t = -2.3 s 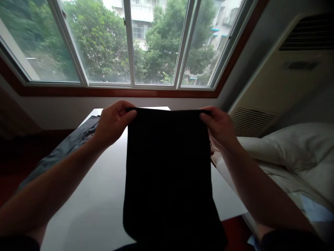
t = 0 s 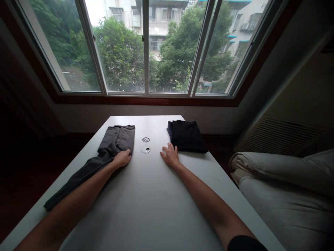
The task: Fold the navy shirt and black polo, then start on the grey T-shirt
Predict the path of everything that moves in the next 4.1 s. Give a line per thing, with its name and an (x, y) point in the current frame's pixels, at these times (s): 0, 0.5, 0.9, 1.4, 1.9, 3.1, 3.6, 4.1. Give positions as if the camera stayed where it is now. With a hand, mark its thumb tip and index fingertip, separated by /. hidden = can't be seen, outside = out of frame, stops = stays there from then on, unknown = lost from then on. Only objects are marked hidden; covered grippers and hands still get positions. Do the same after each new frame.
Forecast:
grey printed T-shirt: (99, 162) (139, 183) (138, 182) (134, 178) (129, 175) (132, 176) (134, 179) (135, 179)
left hand: (130, 156)/(130, 156) (163, 170)/(163, 171) (144, 157)/(140, 162) (113, 144)/(116, 151) (113, 141)/(114, 144) (105, 144)/(107, 144) (75, 157)/(70, 153) (103, 151)/(103, 151)
right hand: (161, 152)/(163, 149) (163, 152)/(160, 150) (147, 165)/(149, 157) (154, 156)/(157, 157) (165, 148)/(166, 150) (186, 138)/(184, 139) (209, 148)/(211, 146) (196, 144)/(196, 142)

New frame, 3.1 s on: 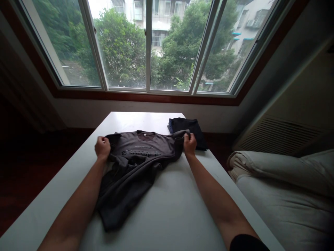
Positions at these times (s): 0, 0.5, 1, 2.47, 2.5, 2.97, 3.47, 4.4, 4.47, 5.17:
grey printed T-shirt: (135, 169) (137, 173) (137, 173) (140, 173) (140, 173) (138, 171) (139, 170) (131, 124) (135, 123) (126, 121)
left hand: (106, 140)/(109, 139) (77, 151)/(72, 147) (104, 146)/(104, 146) (106, 148)/(107, 148) (106, 148)/(107, 149) (105, 148)/(106, 148) (115, 135)/(114, 131) (47, 55)/(46, 55) unknown
right hand: (187, 135)/(185, 136) (209, 146)/(211, 143) (197, 142)/(196, 139) (188, 144)/(187, 143) (188, 144)/(187, 143) (185, 144)/(185, 142) (172, 134)/(174, 133) (219, 70)/(223, 74) (238, 49)/(241, 56) unknown

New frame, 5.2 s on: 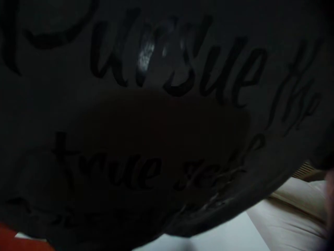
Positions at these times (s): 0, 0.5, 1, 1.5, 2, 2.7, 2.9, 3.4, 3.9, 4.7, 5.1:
grey printed T-shirt: (153, 182) (148, 196) (147, 170) (147, 170) (147, 170) (147, 170) (147, 170) (147, 170) (146, 163) stops

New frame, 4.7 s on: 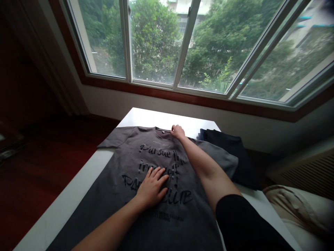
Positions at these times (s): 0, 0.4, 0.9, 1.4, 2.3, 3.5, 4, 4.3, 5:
right hand: (171, 130)/(172, 129) (153, 137)/(153, 133) (146, 136)/(146, 131) (151, 137)/(150, 131) (176, 142)/(178, 136) (181, 147)/(183, 142) (182, 148)/(182, 144) (181, 156)/(181, 150) (187, 164)/(186, 157)

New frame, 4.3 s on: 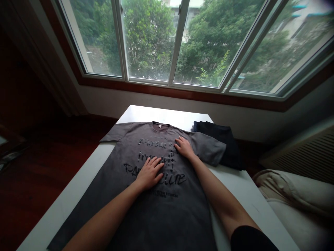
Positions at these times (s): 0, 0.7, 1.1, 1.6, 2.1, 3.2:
left hand: (163, 175)/(165, 164) (145, 140)/(143, 134) (141, 131)/(137, 127) (151, 154)/(152, 146) outside outside
right hand: (175, 145)/(176, 140) (180, 150)/(180, 145) (178, 147)/(179, 141) (178, 147)/(179, 140) (187, 148)/(186, 145) (187, 133)/(186, 132)

